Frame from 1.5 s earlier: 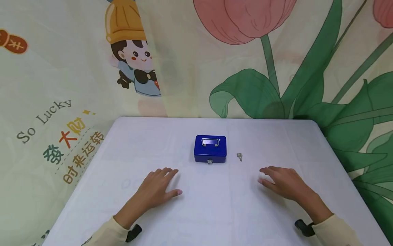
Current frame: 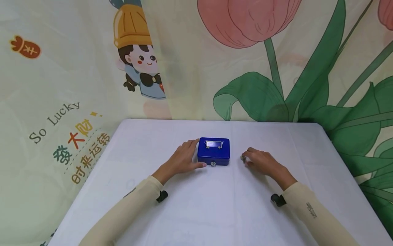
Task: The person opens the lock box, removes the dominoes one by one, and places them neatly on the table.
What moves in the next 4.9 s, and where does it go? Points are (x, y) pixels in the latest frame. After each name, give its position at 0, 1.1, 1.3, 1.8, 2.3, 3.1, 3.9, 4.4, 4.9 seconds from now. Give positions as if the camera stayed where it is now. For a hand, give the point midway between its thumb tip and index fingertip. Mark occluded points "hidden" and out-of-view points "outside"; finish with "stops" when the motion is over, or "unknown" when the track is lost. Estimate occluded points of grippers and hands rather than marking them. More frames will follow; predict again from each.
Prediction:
small silver keys on a ring: (243, 159) (245, 159) (246, 159) (247, 162) (247, 164) (248, 168) (231, 174) (221, 171) (216, 169)
right hand: (233, 161) (232, 161) (233, 162) (235, 163) (235, 167) (238, 171) (220, 172) (211, 172) (206, 172)

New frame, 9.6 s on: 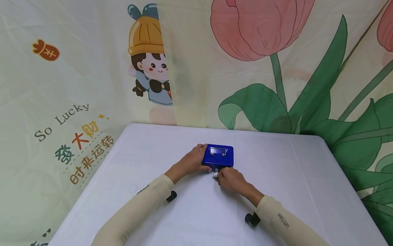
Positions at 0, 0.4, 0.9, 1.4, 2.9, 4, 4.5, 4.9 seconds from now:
right hand: (209, 177) (210, 178) (218, 178) (222, 161) (220, 158) (222, 157) stops

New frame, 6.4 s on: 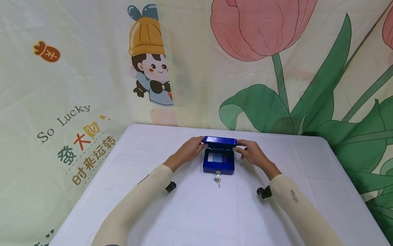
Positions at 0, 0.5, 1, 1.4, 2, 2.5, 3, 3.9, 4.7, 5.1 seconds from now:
left hand: (197, 143) (197, 140) (197, 138) (198, 138) (198, 138) (197, 139) (196, 144) (201, 154) (198, 163) (198, 163)
right hand: (222, 145) (222, 142) (222, 141) (223, 141) (222, 140) (223, 141) (226, 143) (207, 153) (198, 162) (197, 163)

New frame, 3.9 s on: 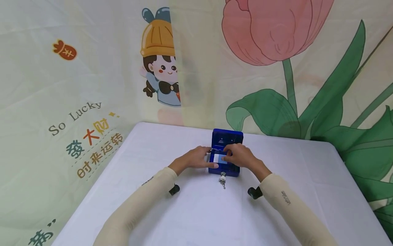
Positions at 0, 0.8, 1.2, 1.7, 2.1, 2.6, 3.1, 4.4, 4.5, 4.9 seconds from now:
blue metal lock box: (225, 154) (224, 161) (224, 161) (224, 161) (223, 163) (223, 164) (223, 164) (225, 160) stops
white domino: (216, 158) (216, 158) (215, 163) (212, 165) (210, 167) (210, 168) (209, 169) (211, 164) stops
left hand: (206, 156) (203, 164) (202, 164) (202, 165) (201, 166) (200, 167) (200, 168) (202, 164) stops
right hand: (212, 155) (203, 164) (202, 164) (200, 166) (198, 169) (197, 169) (196, 169) (198, 164) stops

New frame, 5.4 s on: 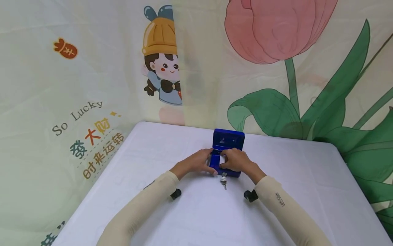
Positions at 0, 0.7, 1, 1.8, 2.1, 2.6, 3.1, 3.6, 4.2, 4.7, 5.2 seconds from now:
white domino: (222, 159) (228, 160) (232, 160) (241, 161) (244, 162) (248, 165) (249, 169) stops
right hand: (210, 160) (215, 161) (219, 161) (228, 162) (231, 163) (234, 166) (236, 169) stops

